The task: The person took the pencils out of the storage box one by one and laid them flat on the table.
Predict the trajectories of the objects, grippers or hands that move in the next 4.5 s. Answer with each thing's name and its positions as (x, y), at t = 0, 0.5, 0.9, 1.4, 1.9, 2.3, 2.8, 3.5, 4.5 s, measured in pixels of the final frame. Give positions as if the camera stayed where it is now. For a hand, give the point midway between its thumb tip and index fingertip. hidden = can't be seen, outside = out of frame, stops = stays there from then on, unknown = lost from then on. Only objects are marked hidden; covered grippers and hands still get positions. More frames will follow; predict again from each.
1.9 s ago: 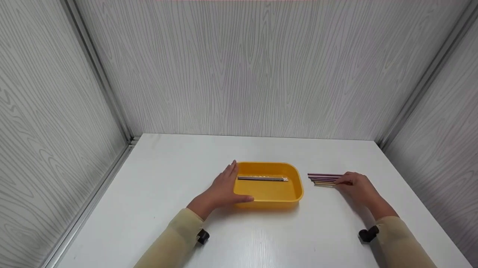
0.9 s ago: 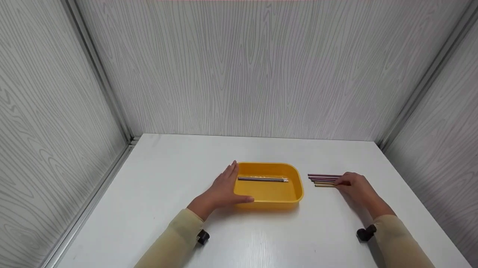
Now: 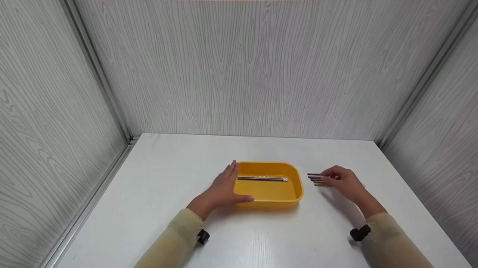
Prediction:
right hand: (318, 173) (292, 168) (270, 173) (261, 176) (257, 178) stops

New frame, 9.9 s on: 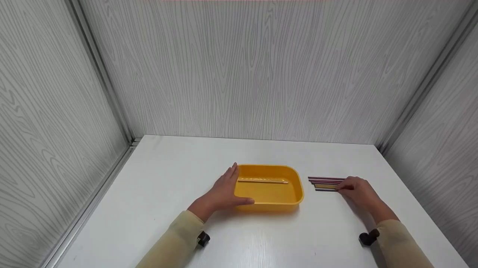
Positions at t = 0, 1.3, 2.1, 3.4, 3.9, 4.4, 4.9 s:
right hand: (333, 187) (280, 171) (258, 175) (258, 182) stops

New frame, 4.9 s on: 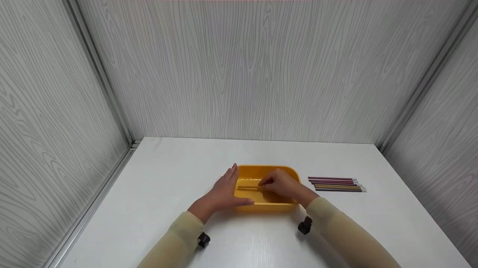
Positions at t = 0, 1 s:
yellow pencil: (263, 186) (278, 177)
right hand: (257, 183) (275, 175)

